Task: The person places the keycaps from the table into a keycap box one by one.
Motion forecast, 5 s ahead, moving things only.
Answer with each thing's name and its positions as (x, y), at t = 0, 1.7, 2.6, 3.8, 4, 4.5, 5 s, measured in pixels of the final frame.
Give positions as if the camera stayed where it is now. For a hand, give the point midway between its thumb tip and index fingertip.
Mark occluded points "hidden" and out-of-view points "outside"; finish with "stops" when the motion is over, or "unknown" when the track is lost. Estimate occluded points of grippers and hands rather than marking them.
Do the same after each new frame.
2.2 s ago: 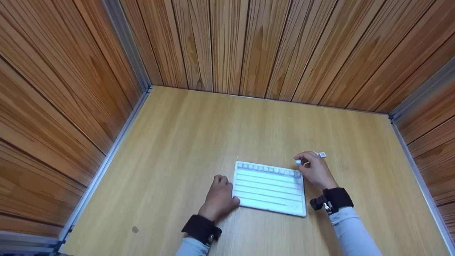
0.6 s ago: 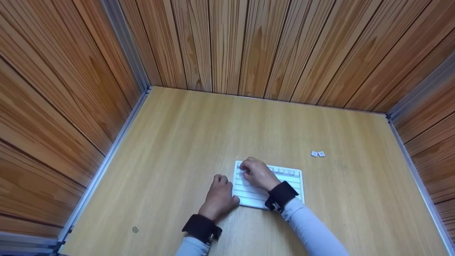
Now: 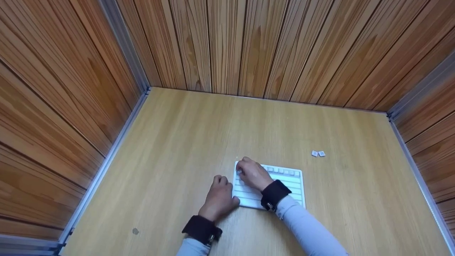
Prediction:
small white keycap: (315, 154) (315, 154) (313, 153) (314, 153) (311, 153) (300, 154) (292, 156)

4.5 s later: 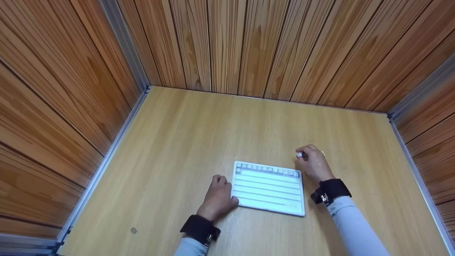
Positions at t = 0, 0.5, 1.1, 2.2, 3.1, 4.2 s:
small white keycap: (299, 154) (291, 156) (275, 161) (252, 169) (244, 171) (243, 171)
right hand: (301, 155) (294, 157) (277, 163) (254, 172) (246, 172) (247, 170)

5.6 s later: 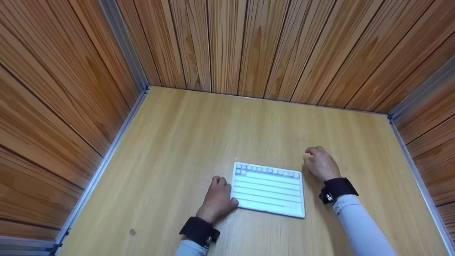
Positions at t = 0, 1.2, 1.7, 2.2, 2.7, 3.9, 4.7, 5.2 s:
small white keycap: hidden (322, 154) (319, 155) (310, 155) (298, 156) (260, 173) (248, 173) (248, 172)
right hand: (309, 156) (322, 155) (320, 155) (313, 155) (300, 157) (261, 175) (252, 174) (250, 173)

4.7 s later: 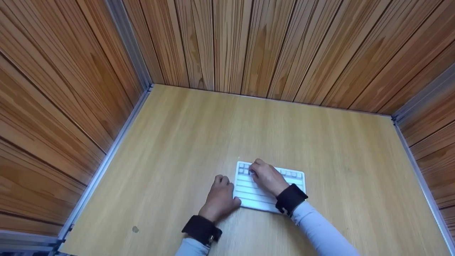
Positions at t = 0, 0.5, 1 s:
right hand: (255, 174) (253, 173) (265, 170)

